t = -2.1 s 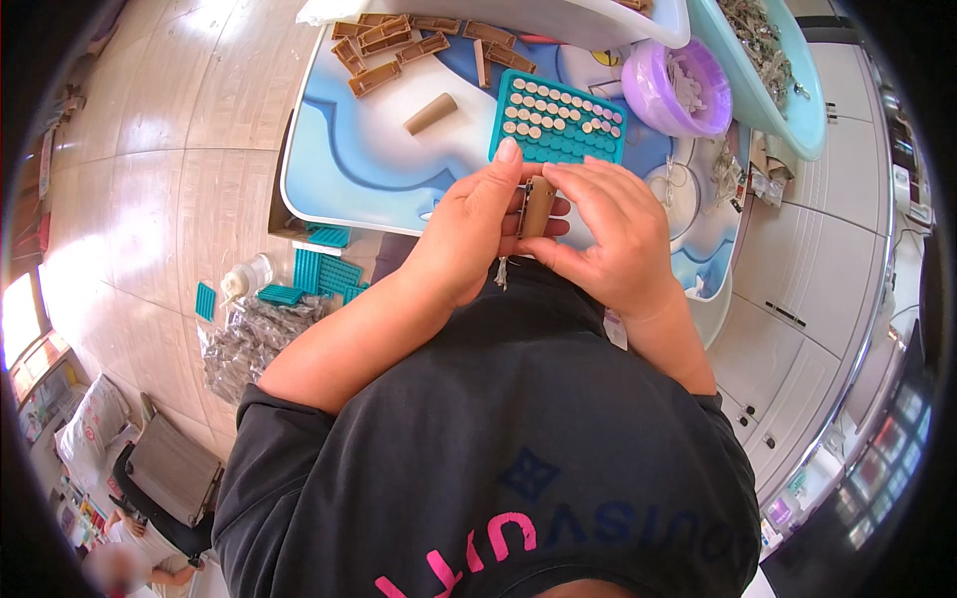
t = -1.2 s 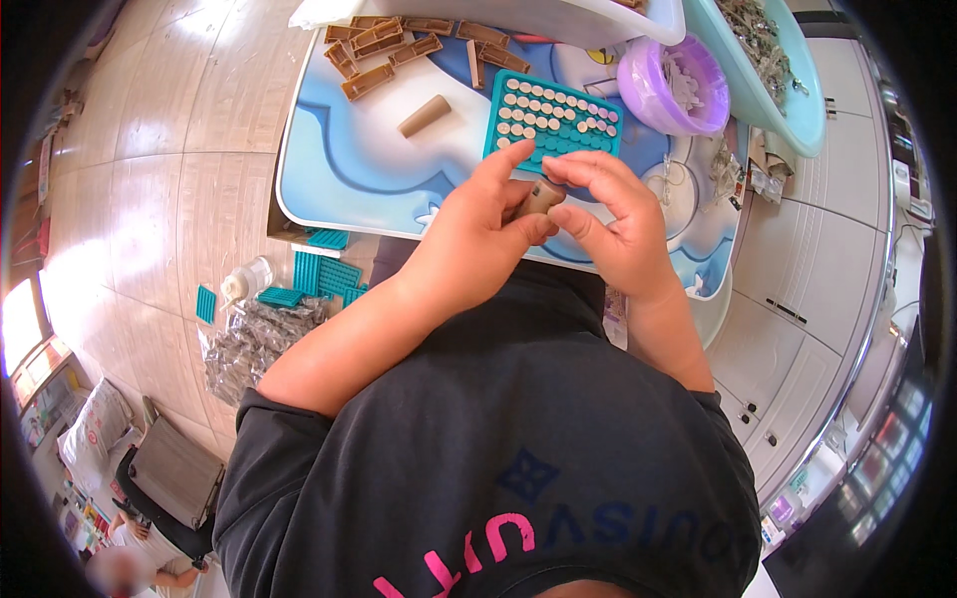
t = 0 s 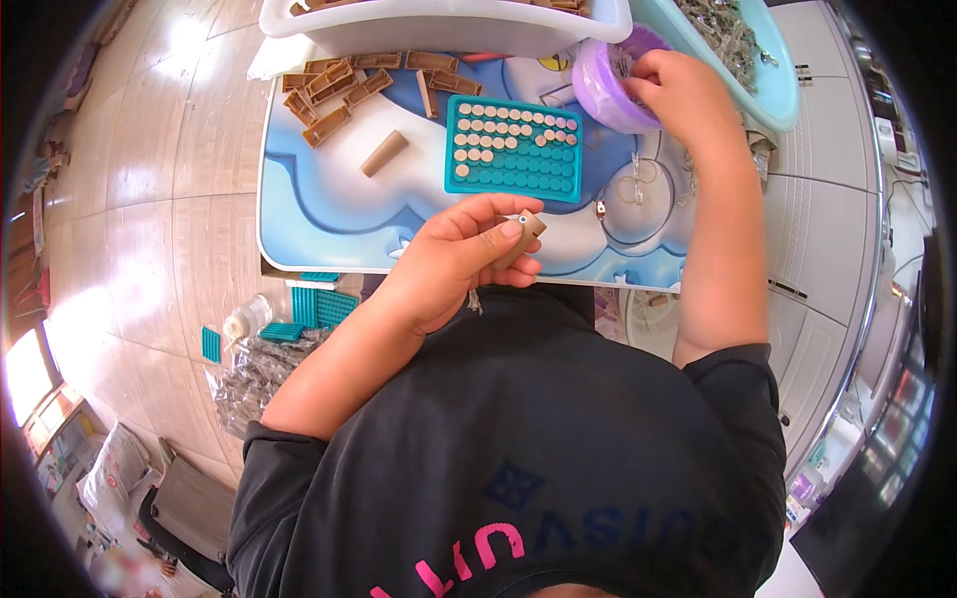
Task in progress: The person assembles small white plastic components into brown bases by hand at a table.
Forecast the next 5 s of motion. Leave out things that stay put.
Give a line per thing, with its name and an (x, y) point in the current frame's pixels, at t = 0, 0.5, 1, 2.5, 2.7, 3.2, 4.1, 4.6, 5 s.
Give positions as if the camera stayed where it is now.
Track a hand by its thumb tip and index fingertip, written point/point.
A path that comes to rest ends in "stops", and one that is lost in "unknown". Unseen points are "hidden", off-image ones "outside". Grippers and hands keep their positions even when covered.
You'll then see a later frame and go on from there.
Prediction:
brown plastic candle casing with wired bulb: (517, 238) (513, 236) (519, 238) (512, 228) (514, 231) (513, 235) (498, 208) (507, 208) (522, 222)
small translucent plastic tab: hidden (647, 69) (653, 62) (530, 214) (530, 220) hidden hidden hidden hidden
left hand: (514, 220)/(535, 207) (507, 216)/(530, 203) (512, 213)/(534, 203) (503, 200)/(531, 203) (507, 200)/(530, 203) (507, 204)/(532, 209) (480, 187)/(505, 188) (485, 183)/(498, 189) (492, 199)/(501, 204)
right hand: (634, 81)/(641, 76) (657, 72)/(655, 62) (665, 66)/(667, 67) (549, 227)/(552, 215) (544, 227)/(547, 215) (540, 225)/(547, 217) (543, 210)/(560, 195) (528, 243)/(540, 212) (529, 239)/(542, 213)

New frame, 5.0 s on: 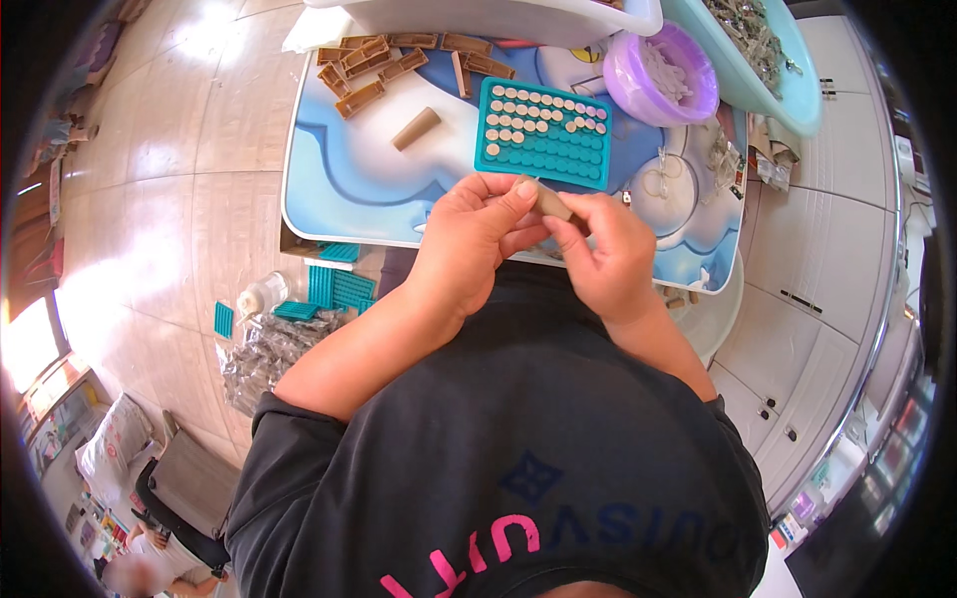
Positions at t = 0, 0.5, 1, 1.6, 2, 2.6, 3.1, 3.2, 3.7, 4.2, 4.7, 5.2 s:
brown plastic candle casing with wired bulb: (550, 203) (777, 265) hidden hidden hidden hidden hidden hidden hidden hidden hidden hidden
brown plastic half shell: (402, 64) (406, 62) (411, 59) (505, 190) (531, 208) (564, 233) (563, 228) (563, 230) (504, 192) (530, 217) (523, 198) (515, 187)
clear LED bulb on wire: hidden hidden hidden (699, 214) (609, 252) (583, 230) (580, 230) (579, 230) (537, 303) (489, 305) (497, 274) (541, 275)
left hand: (523, 177)/(530, 184) (410, 53)/(401, 43) (421, 64)/(413, 52) (549, 204)/(539, 194) (593, 269)/(600, 235) (578, 244)/(570, 229) (572, 244)/(570, 223) (570, 245)/(572, 222) (500, 157)/(542, 142) (514, 177)/(556, 168) (515, 172)/(514, 145) (500, 160)/(504, 135)
right hand: (556, 221)/(571, 196) (771, 277)/(772, 275) (744, 275)/(747, 275) (685, 219)/(700, 211) (623, 256)/(634, 244) (606, 237)/(616, 230) (600, 238)/(609, 228) (599, 238)/(608, 228) (587, 238)/(592, 231) (552, 202)/(557, 192) (513, 241)/(549, 218) (534, 227)/(553, 208)

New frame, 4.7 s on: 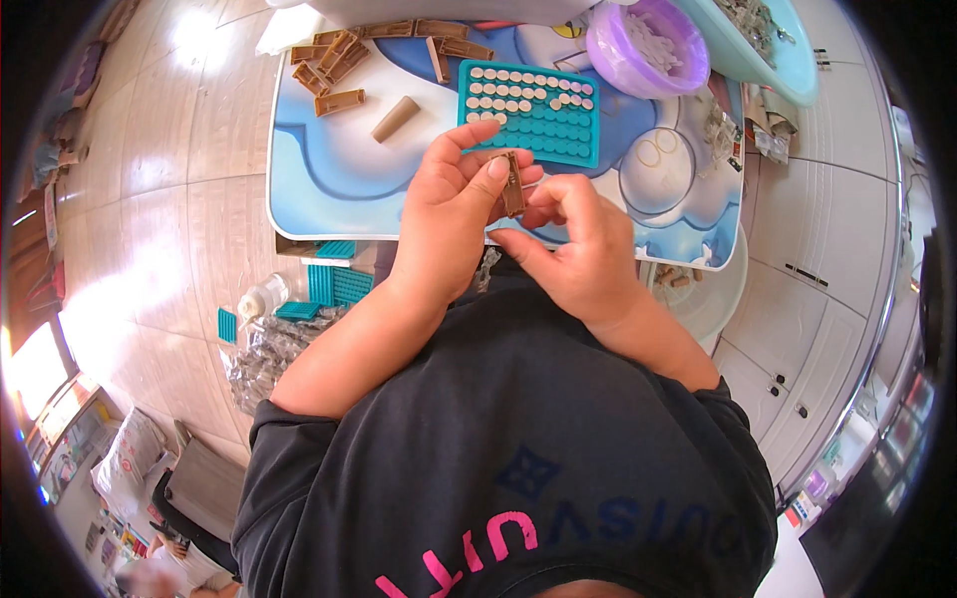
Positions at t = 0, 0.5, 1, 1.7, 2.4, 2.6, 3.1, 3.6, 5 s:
brown plastic half shell: (510, 184) (500, 173) (502, 169) (493, 190) (480, 182) (476, 184) (470, 180) (474, 181) (454, 179)
clear LED bulb on wire: (487, 265) (534, 263) (531, 257) (506, 254) (493, 248) (488, 248) (486, 245) (488, 245) (475, 246)
left hand: (498, 158)/(497, 130) (482, 147)/(485, 120) (485, 145)/(494, 125) (478, 163)/(491, 154) (465, 159)/(480, 150) (461, 161)/(479, 151) (452, 156)/(471, 148) (457, 157)/(476, 149) (447, 154)/(464, 153)
right hand: (502, 229)/(537, 203) (523, 213)/(541, 192) (519, 216)/(517, 199) (524, 179)/(523, 160) (498, 168)/(505, 159) (494, 170)/(500, 159) (491, 152)/(498, 142) (500, 130)/(502, 116) (442, 67)/(445, 44)

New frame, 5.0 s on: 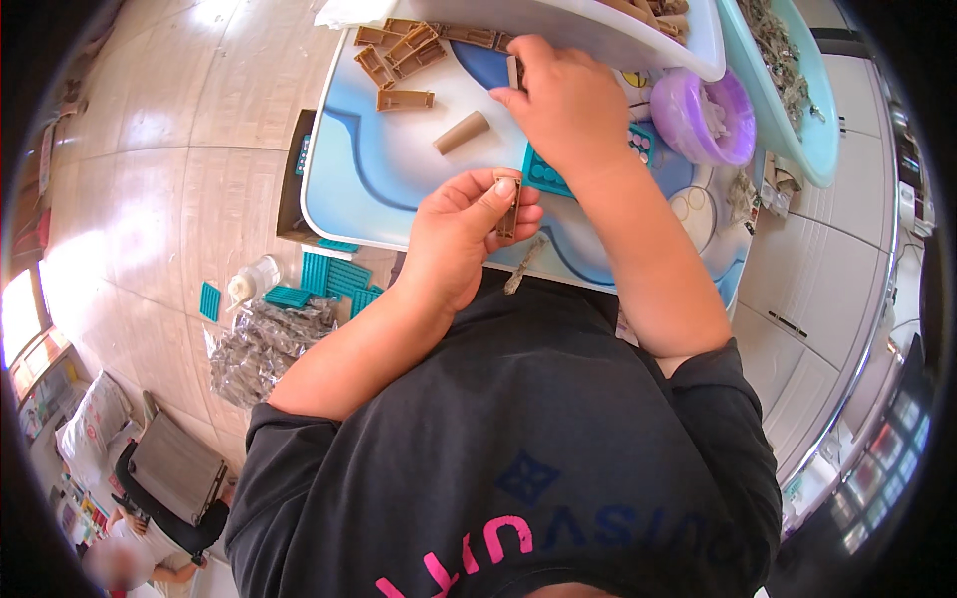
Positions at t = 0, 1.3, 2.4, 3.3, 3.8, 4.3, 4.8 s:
brown plastic half shell: (505, 205) (529, 220) (552, 224) (577, 219) (566, 232) stops
brown plastic half shell cover: (514, 72) (557, 223) (561, 222) (584, 220) (574, 233) stops
clear LED bulb on wire: (517, 275) (528, 292) hidden (533, 287) (535, 293) (535, 294) (546, 301)
left hand: (505, 180)/(518, 180) (521, 178)/(549, 176) (565, 236)/(541, 165) (572, 221)/(578, 194) (574, 218)/(589, 195) (565, 208)/(579, 198) (567, 211)/(584, 208)
right hand: (509, 86)/(519, 63) (559, 260)/(583, 193) (567, 242)/(572, 189) (615, 203)/(617, 177) (693, 95)/(697, 89) (739, 99)/(732, 98) (738, 104)/(737, 109)

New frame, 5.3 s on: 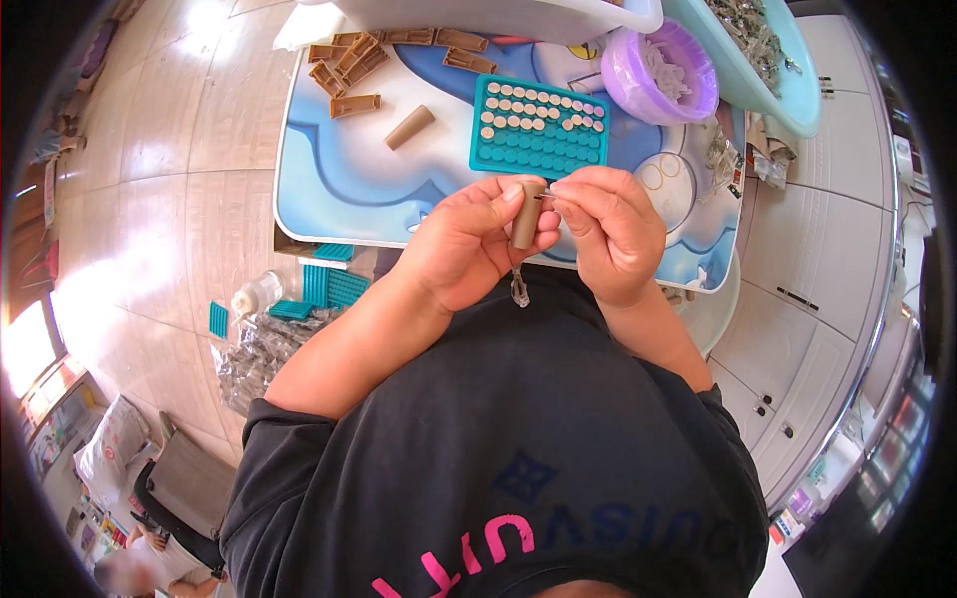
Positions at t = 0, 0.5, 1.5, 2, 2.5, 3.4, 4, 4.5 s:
brown plastic half shell: (523, 215) (522, 214) (519, 197) (742, 208) hidden hidden hidden hidden
brown plastic half shell cover: (528, 215) (525, 214) (523, 197) (743, 208) hidden hidden hidden hidden
brown plastic half shell: (410, 127) (410, 127) (410, 127) (410, 127) (411, 119) (454, 140) (550, 218) (528, 288)
clear LED bulb on wire: (519, 287) (515, 285) (557, 272) hidden hidden hidden hidden hidden
clear LED bulb on wire: hidden hidden hidden hidden hidden (806, 217) (565, 279) (554, 234)
left hand: (512, 184)/(543, 193) (510, 182)/(543, 195) (498, 174)/(517, 178) (409, 116)/(402, 104) (416, 126)/(404, 109) (467, 150)/(457, 130) (542, 191)/(576, 200) (532, 276)/(556, 287)
right hand: (559, 197)/(565, 186) (550, 200)/(553, 188) (552, 206)/(561, 177) (738, 230)/(752, 219) (707, 292)/(708, 295) (781, 219)/(777, 216) (594, 279)/(603, 261) (579, 235)/(583, 218)

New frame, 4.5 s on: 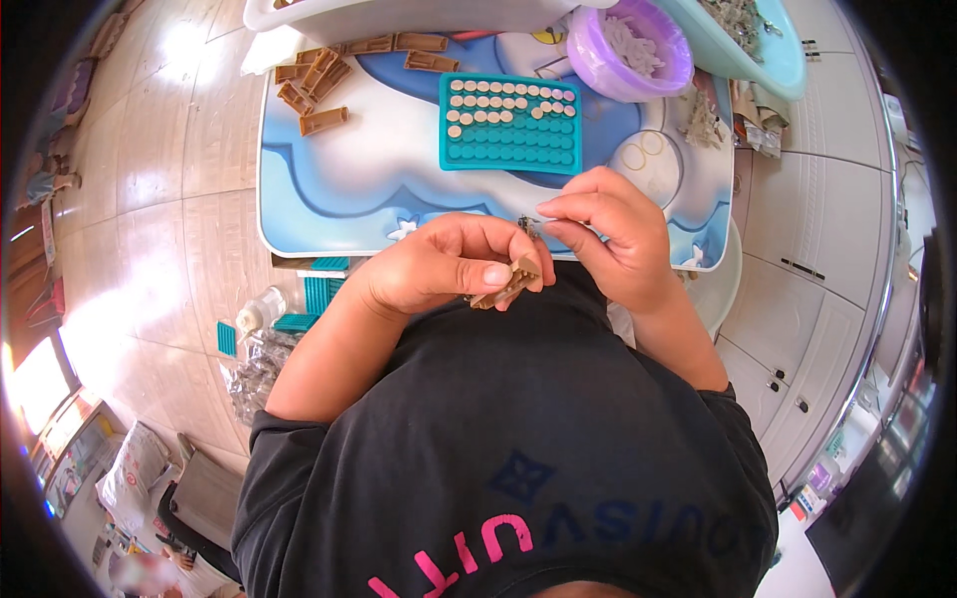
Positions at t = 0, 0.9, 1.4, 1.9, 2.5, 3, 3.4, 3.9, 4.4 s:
brown plastic half shell: (505, 284) (509, 215) (504, 216) (497, 206) (478, 189) (479, 188) (482, 220) (455, 184) (452, 183)
clear LED bulb on wire: (529, 226) (474, 277) (468, 281) (470, 274) (514, 261) (493, 266) (479, 280) (473, 255) (472, 254)
silver button cell: hidden hidden hidden hidden hidden hidden hidden (514, 119) (463, 172)
left hand: (503, 272)/(535, 281) (491, 193)/(520, 173) (499, 195)/(516, 180) (486, 186)/(503, 176) (463, 171)/(474, 159) (468, 176)/(480, 166) (481, 197)/(499, 185) (443, 164)/(460, 157) (445, 165)/(461, 156)
right hand: (556, 224)/(558, 207) (529, 192)/(540, 192) (526, 195)/(539, 196) (517, 218)/(522, 204) (513, 227)/(524, 210) (499, 239)/(497, 223) (507, 192)/(511, 185) (519, 125)/(523, 116) (484, 160)/(490, 150)

